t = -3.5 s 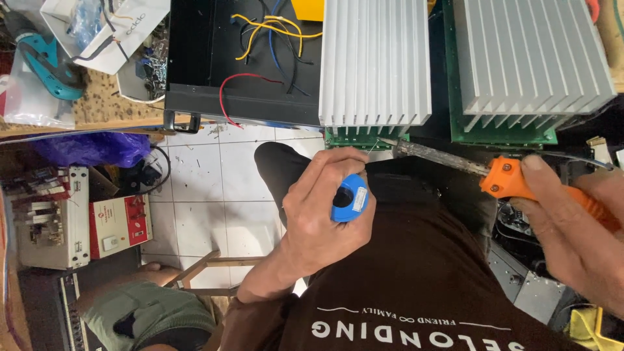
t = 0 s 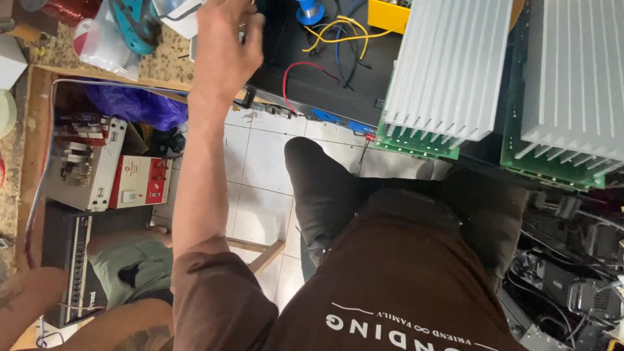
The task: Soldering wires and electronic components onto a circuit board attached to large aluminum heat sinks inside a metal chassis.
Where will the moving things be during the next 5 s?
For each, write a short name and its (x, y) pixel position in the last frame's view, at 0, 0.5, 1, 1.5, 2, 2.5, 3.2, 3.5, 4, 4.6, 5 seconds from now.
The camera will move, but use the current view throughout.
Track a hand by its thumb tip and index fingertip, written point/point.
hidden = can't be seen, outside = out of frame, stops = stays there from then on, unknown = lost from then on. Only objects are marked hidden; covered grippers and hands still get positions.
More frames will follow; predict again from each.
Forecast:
blue solder spool: (309, 11) (328, 116) (351, 246) (322, 264) (310, 243) (263, 173) (262, 160) stops
orange-handled soldering iron: hidden hidden (499, 249) (383, 230) (370, 206) (354, 152) (350, 146) stops

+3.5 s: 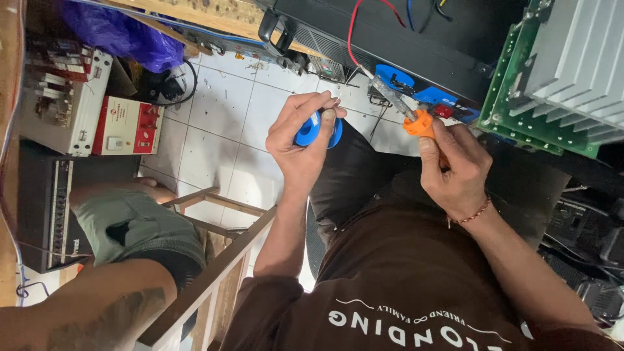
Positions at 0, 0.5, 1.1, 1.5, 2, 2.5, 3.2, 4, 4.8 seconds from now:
blue solder spool: (317, 130) (317, 128) (317, 127) (318, 124) (319, 123) (317, 125) (319, 122) (322, 117) (323, 110)
left hand: (333, 113)/(332, 96) (335, 113)/(332, 95) (335, 113)/(333, 95) (335, 110)/(334, 91) (337, 108)/(336, 90) (334, 110)/(333, 92) (336, 106)/(336, 88) (338, 101)/(338, 84) (340, 94)/(340, 77)

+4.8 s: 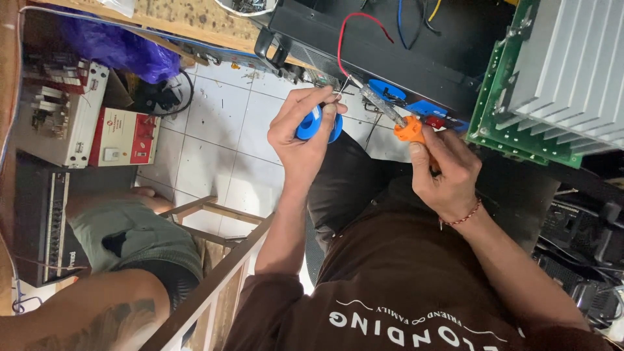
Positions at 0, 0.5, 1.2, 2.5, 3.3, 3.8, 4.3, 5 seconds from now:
blue solder spool: (318, 124) (318, 123) (317, 124) (306, 126) (292, 57) (281, 6) stops
orange-handled soldering iron: (408, 128) (408, 128) (407, 127) (406, 128) (413, 132) (423, 141) (427, 162) (482, 228)
short red wire: (345, 20) (345, 20) (345, 20) (345, 20) (345, 20) (345, 20) outside (387, 144)
left hand: (334, 108)/(333, 91) (333, 106)/(333, 90) (333, 107)/(332, 91) (320, 105)/(318, 89) unknown
right hand: (417, 142)/(421, 129) (418, 142)/(421, 128) (417, 142)/(420, 128) (416, 141)/(419, 129) (425, 147)/(428, 133) (436, 155)/(437, 144) (436, 179)/(439, 164) (493, 236)/(494, 223)

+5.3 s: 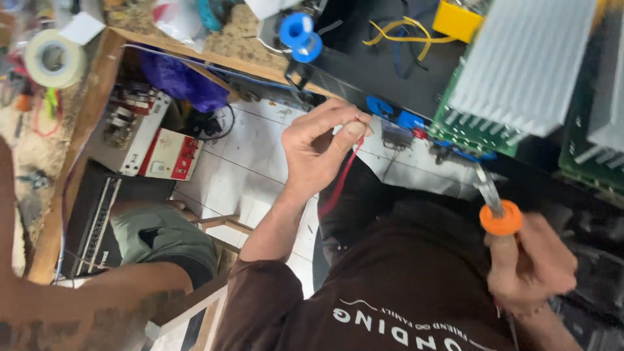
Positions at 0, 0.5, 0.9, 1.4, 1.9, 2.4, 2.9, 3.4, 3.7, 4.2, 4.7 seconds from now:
orange-handled soldering iron: (500, 216) (503, 209) (510, 210) (513, 215) (494, 217) (492, 213) (492, 213) (490, 214) stops
short red wire: (339, 185) (407, 214) (415, 200) (423, 167) (416, 152) (421, 156) (415, 188) (418, 207) (417, 209) (416, 209) (414, 204)
left hand: (361, 124)/(366, 120) (401, 150)/(405, 142) (404, 135)/(408, 135) (408, 162)/(412, 159) (409, 171)/(406, 174) (408, 168)/(405, 171) (410, 167)/(408, 171) (407, 170)/(411, 169) stops
right hand: (500, 226)/(490, 234) (509, 224)/(519, 206) (515, 220)/(521, 206) (519, 225)/(526, 208) (506, 233)/(514, 215) (501, 227)/(511, 211) (503, 227)/(511, 209) (501, 226)/(509, 209) (500, 227)/(507, 211) stops

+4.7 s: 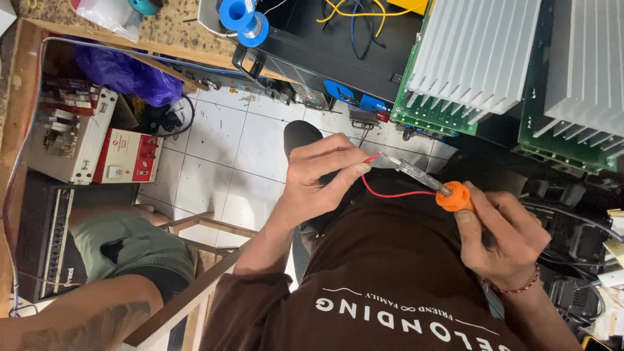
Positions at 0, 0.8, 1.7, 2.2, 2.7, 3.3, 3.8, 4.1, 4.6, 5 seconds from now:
orange-handled soldering iron: (452, 195) (452, 195) (454, 194) (452, 195) (450, 196) (450, 199) (449, 201) (448, 201) (448, 200) (506, 203)
short red wire: (381, 195) (353, 136) (363, 142) (368, 143) (378, 170) (379, 198) (382, 212) (380, 216) (380, 216) (328, 163)
left hand: (366, 164)/(371, 160) (370, 159)/(368, 165) (370, 163)/(370, 166) (369, 163)/(367, 164) (371, 173)/(371, 170) (367, 179)/(369, 174) (364, 182)/(371, 171) (363, 180)/(374, 173) (362, 178)/(373, 170) (298, 158)/(302, 142)
right hand: (465, 206)/(468, 191) (465, 207)/(468, 191) (466, 208)/(470, 192) (464, 208)/(467, 193) (461, 206)/(466, 194) (462, 213)/(466, 192) (463, 212)/(464, 197) (461, 214)/(462, 197) (461, 211)/(465, 194) (515, 216)/(523, 197)

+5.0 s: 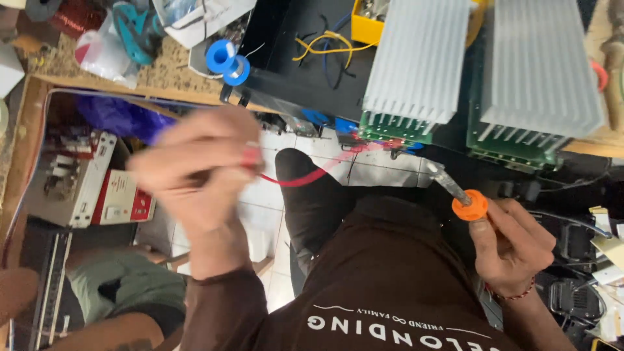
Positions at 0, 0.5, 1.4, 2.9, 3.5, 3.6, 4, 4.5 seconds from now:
blue solder spool: (227, 62) (227, 62) (224, 62) (375, 123) (380, 122) (381, 122) (387, 122) (393, 121)
orange-handled soldering iron: (469, 205) (511, 214) (505, 207) (504, 177) stops
short red wire: (302, 180) (396, 58) (395, 64) stops
left hand: (261, 171)/(265, 159) (407, 102)/(421, 114) (244, 59)/(204, 17) (408, 121)/(426, 68) (402, 122)/(425, 68) (402, 121)/(425, 69) (400, 117)/(432, 63) (398, 115)/(436, 59)
right hand: (477, 216)/(482, 198) (516, 225)/(519, 211) (510, 216)/(502, 213) (514, 192)/(529, 174) (512, 193)/(524, 175) stops

